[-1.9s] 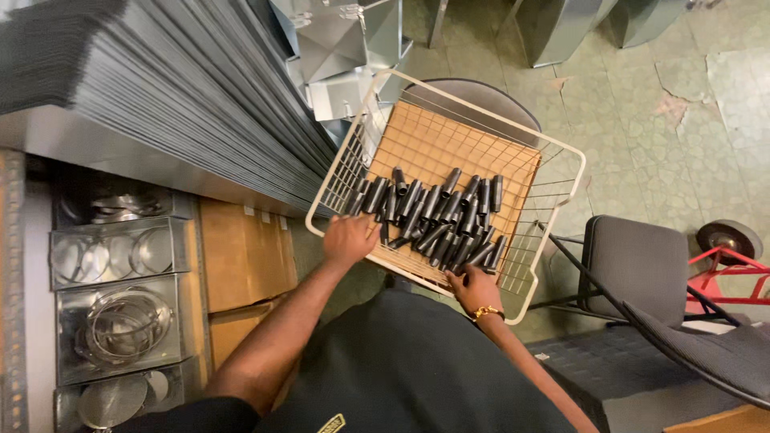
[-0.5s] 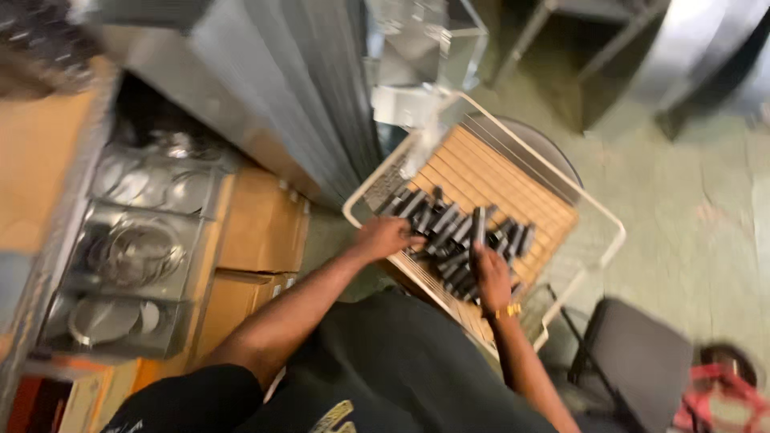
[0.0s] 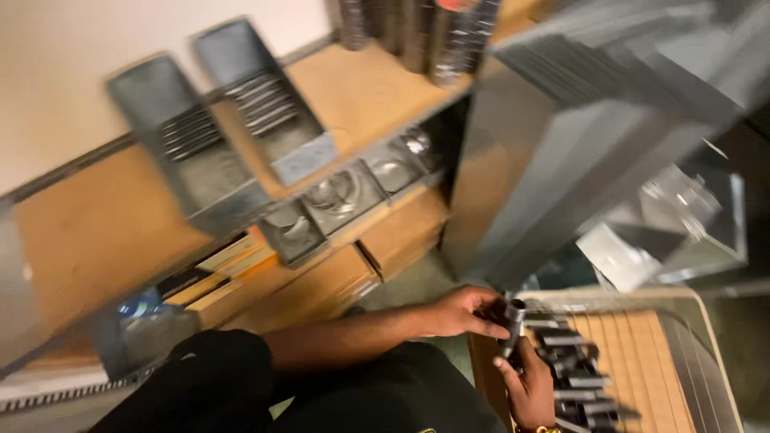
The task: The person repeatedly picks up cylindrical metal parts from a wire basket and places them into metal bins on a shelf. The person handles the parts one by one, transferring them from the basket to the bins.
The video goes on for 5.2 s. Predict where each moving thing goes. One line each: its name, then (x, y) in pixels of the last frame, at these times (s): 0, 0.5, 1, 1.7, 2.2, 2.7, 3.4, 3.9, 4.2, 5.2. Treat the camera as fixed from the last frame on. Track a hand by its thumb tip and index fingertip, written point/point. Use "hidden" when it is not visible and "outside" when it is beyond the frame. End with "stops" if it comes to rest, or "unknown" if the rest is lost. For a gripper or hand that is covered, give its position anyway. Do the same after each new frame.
dark threaded metal pipe nipple: (511, 327) (273, 112) (279, 101) (272, 136) stops
left hand: (503, 336)/(512, 321) (286, 130)/(287, 113) (297, 128)/(302, 132) (401, 217)/(369, 205) (551, 372)/(537, 357) (565, 371)/(543, 357) (569, 369)/(548, 358) (570, 374)/(548, 361) (569, 375)/(548, 362) (594, 412)/(594, 393)
right hand: (501, 353)/(503, 351) (432, 298)/(440, 276) (437, 293)/(444, 281) (510, 378)/(518, 381) outside outside outside outside outside (589, 424)/(606, 402)

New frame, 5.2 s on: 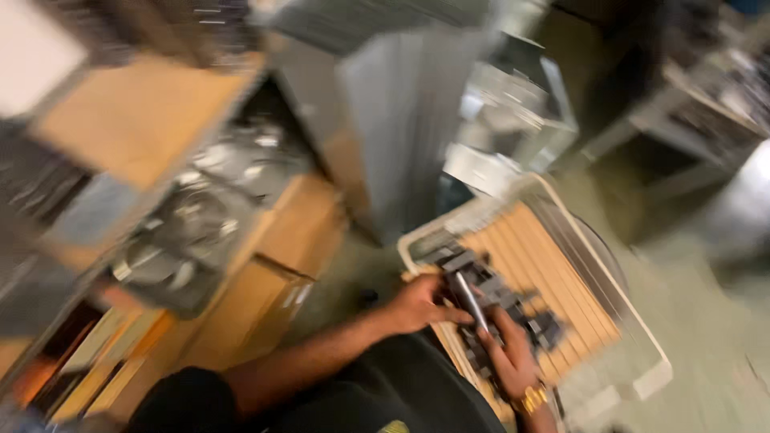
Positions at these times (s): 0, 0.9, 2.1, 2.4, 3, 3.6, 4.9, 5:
dark threaded metal pipe nipple: (470, 301) (119, 242) (96, 174) (82, 203) stops
dark threaded metal pipe nipple: hidden hidden hidden hidden hidden hidden (509, 350) (489, 335)
left hand: (469, 318)/(466, 302) (127, 271)/(90, 258) (71, 178)/(88, 183) (136, 162)/(114, 168) (449, 311)/(451, 304) (458, 291)/(446, 290) (478, 318)/(476, 310) (465, 339)/(480, 314)
right hand: (483, 325)/(494, 299) (407, 300)/(396, 265) (356, 270)/(355, 238) (379, 287)/(382, 261) (484, 373)/(494, 388) (503, 393)/(521, 404) (477, 361)/(562, 355) (452, 355)/(541, 336)

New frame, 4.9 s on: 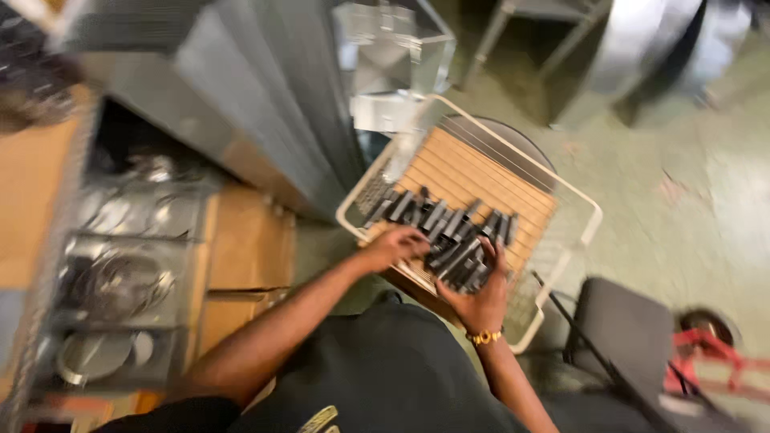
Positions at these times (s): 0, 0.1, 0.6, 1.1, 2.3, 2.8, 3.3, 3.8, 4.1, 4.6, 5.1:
dark threaded metal pipe nipple: (458, 256) (434, 252) (240, 254) outside hidden hidden hidden hidden hidden hidden outside
dark threaded metal pipe nipple: hidden hidden hidden hidden hidden hidden hidden hidden (459, 256) (442, 254) (289, 313)
left hand: (423, 243)/(421, 237) (417, 267)/(423, 238) (238, 281)/(239, 246) outside outside (377, 240)/(366, 237) (402, 231)/(393, 231) (398, 229)/(386, 234) (398, 229)/(387, 234) (415, 265)/(410, 226) (282, 320)/(282, 300)
right hand: (437, 280)/(501, 239) (411, 286)/(474, 230) (301, 311)/(284, 219) (300, 298)/(275, 221) (346, 281)/(344, 214) (432, 270)/(447, 269) (466, 296)/(482, 300) (450, 254)/(468, 256) (450, 260)/(459, 257) (451, 277)/(464, 272) (297, 331)/(296, 321)

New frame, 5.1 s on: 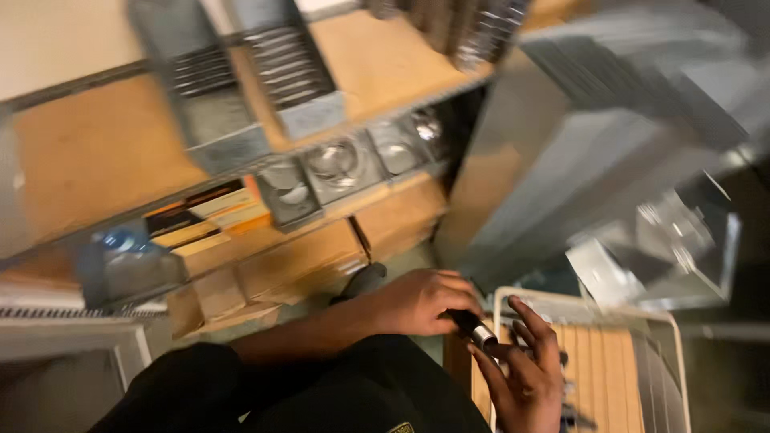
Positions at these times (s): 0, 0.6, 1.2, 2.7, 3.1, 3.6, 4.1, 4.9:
dark threaded metal pipe nipple: (472, 327) (251, 53) (303, 73) hidden hidden hidden hidden hidden
dark threaded metal pipe nipple: hidden hidden hidden hidden hidden hidden outside (503, 247)
left hand: (459, 323)/(481, 316) (261, 80)/(244, 33) (295, 86)/(301, 67) (466, 262)/(469, 242) (537, 388)/(541, 381) (513, 418)/(519, 422) (550, 429)/(544, 423) (513, 269)/(516, 246)
right hand: (478, 349)/(485, 343) (352, 162)/(373, 117) (296, 135)/(350, 68) (471, 301)/(533, 287) outside outside outside (488, 273)/(500, 257)

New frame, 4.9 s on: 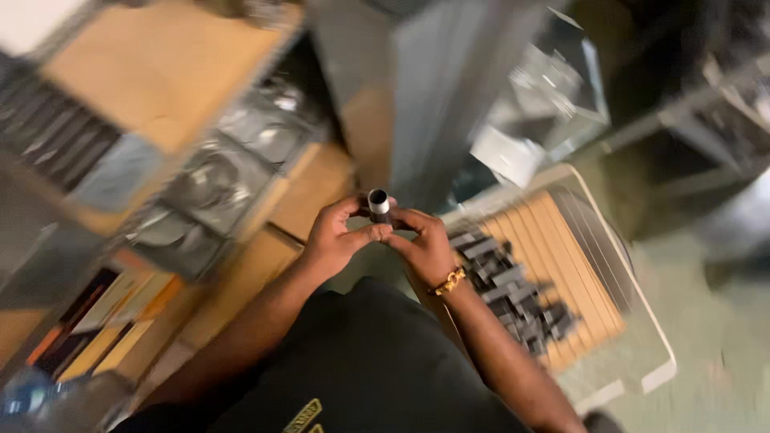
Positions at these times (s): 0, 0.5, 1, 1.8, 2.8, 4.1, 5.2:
dark threaded metal pipe nipple: (379, 208) (47, 183) (113, 146) (123, 163) hidden hidden hidden
dark threaded metal pipe nipple: hidden hidden hidden hidden hidden (532, 294) (112, 167)
left hand: (394, 229)/(387, 204) (79, 193)/(55, 164) (113, 158)/(107, 134) (122, 165)/(112, 179) (450, 245)/(445, 248) (480, 315)/(480, 289) (123, 184)/(116, 161)
right hand: (381, 238)/(385, 216) (168, 221)/(163, 154) (123, 204)/(133, 93) (128, 212)/(123, 98) (493, 292)/(501, 297) (503, 311)/(581, 273) (215, 255)/(194, 160)

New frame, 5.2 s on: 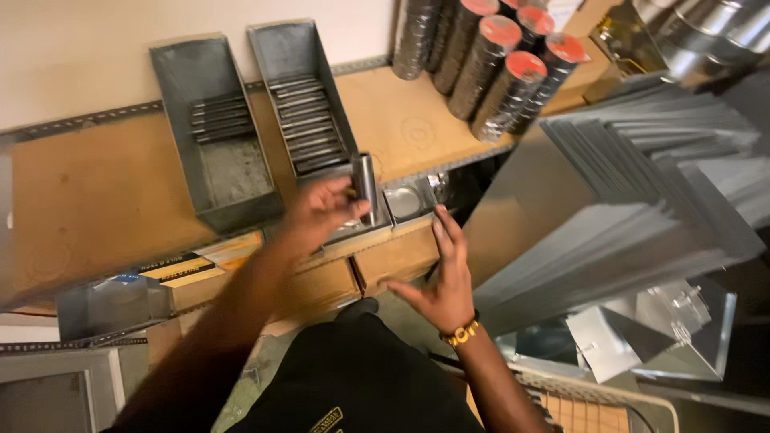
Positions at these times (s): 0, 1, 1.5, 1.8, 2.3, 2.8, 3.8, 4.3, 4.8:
dark threaded metal pipe nipple: (365, 188) (339, 152) (339, 165) (343, 161) hidden hidden hidden hidden hidden
dark threaded metal pipe nipple: hidden hidden hidden hidden hidden hidden outside (459, 270) (325, 128)
left hand: (367, 205)/(368, 185) (324, 159)/(324, 158) (326, 168)/(320, 170) (327, 170)/(323, 169) (477, 252)/(480, 245) (571, 432)/(577, 432) outside (452, 288)/(465, 268) (320, 137)/(315, 127)
right hand: (379, 288)/(433, 224) (336, 184)/(356, 126) (345, 179)/(359, 139) (364, 197)/(377, 155) (516, 388)/(535, 380) outside outside (442, 353)/(538, 342) (332, 208)/(368, 148)

